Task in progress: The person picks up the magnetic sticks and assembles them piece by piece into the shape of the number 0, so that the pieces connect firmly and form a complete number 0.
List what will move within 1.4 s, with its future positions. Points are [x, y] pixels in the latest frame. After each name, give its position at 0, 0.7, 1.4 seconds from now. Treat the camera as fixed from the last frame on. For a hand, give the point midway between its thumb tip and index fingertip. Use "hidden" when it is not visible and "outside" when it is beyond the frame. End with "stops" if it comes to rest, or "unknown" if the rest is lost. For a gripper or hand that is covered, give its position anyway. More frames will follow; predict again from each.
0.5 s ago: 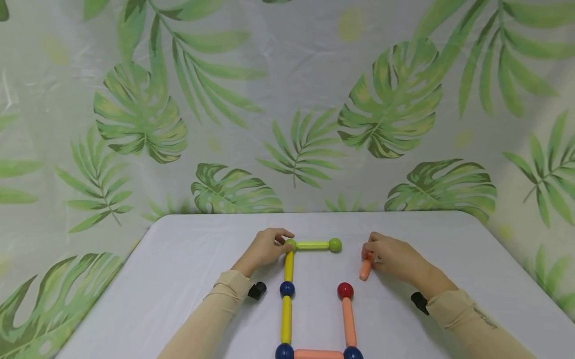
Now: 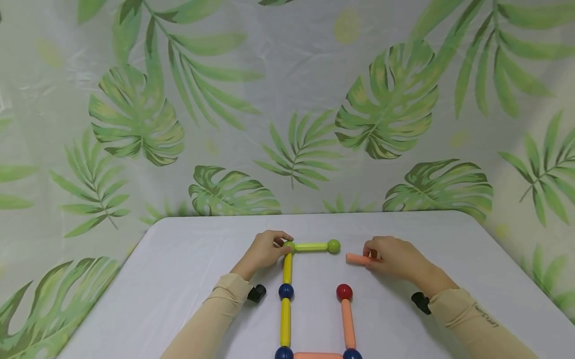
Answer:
salmon pink magnetic stick: [360, 260] [346, 260] hidden
right hand: [368, 263] [350, 264] unknown

